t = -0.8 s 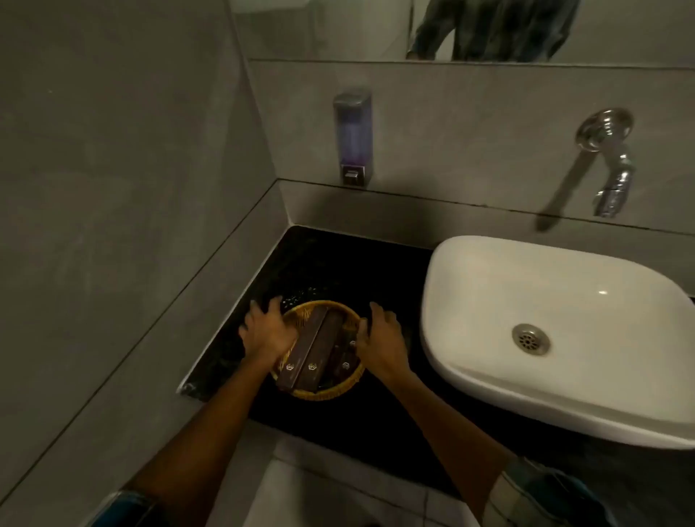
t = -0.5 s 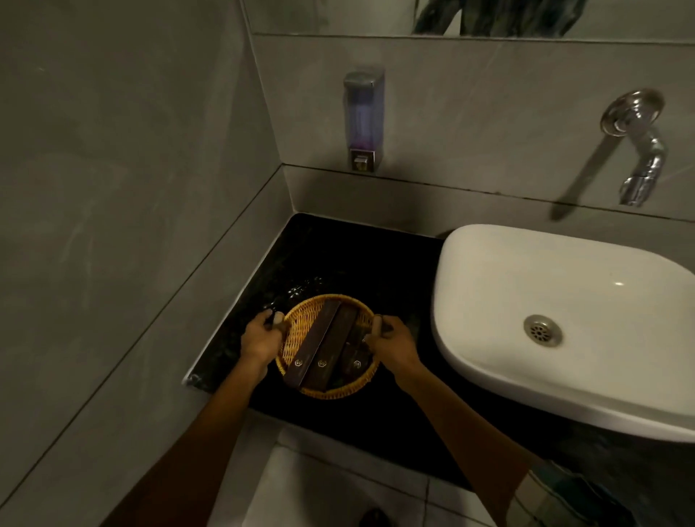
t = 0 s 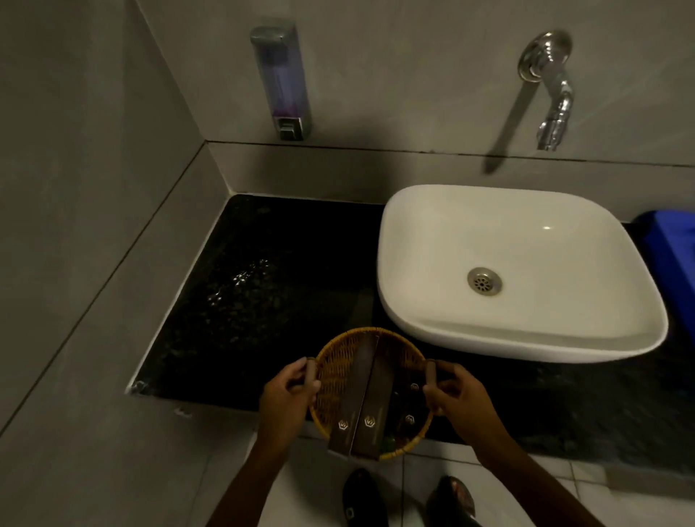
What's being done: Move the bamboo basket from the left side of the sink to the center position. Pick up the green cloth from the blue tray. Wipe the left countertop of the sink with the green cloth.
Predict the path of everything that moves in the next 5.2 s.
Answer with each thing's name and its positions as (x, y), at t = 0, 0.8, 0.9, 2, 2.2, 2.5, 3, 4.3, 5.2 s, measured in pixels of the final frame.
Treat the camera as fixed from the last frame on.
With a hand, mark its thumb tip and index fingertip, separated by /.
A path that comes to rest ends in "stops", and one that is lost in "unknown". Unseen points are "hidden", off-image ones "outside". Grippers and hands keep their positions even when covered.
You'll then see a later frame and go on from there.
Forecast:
folded green cloth: hidden outside outside (494, 268) (347, 282) (280, 305) (278, 258) (339, 259) (303, 247)
left hand: (314, 385)/(307, 362) outside outside (475, 271)/(449, 242) (334, 287)/(308, 262) (217, 328)/(202, 317) (200, 351)/(179, 336) (197, 337)/(188, 325) (236, 301)/(228, 290)
right hand: (423, 388)/(432, 364) outside outside (499, 261)/(494, 246) (356, 274)/(357, 251) (270, 308)/(276, 273) (259, 265)/(268, 245) (324, 264)/(329, 247) (272, 246)/(287, 230)

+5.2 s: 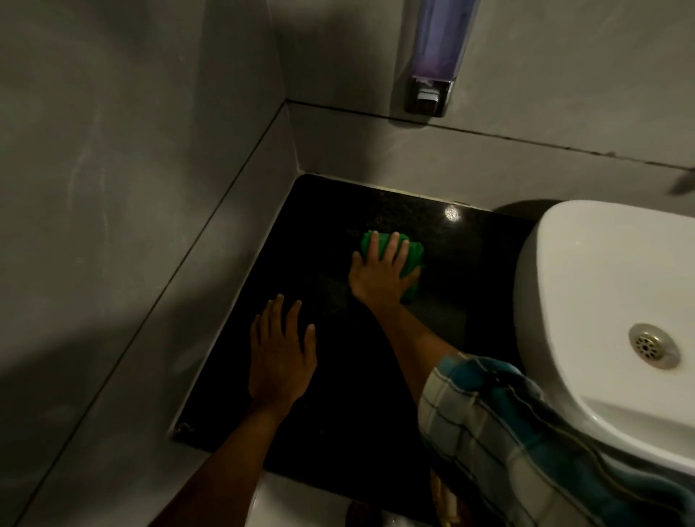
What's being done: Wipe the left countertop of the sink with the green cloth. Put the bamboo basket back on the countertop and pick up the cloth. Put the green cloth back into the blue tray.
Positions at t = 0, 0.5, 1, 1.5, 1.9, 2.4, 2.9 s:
round bamboo basket: (451, 505) (451, 505) (505, 500) (393, 409) (403, 403) stops
folded green cloth: (393, 259) (395, 268) (395, 268) (395, 268) (397, 263) (421, 257) outside
left hand: (309, 325)/(296, 306) (385, 372)/(386, 352) (444, 463)/(436, 406) (331, 368)/(322, 337) (391, 267)/(371, 244) (432, 250)/(423, 241) outside
right hand: (357, 254)/(374, 233) (544, 409)/(528, 369) (610, 509)/(596, 473) (471, 412)/(468, 386) (443, 279)/(453, 265) (432, 262)/(434, 261) outside

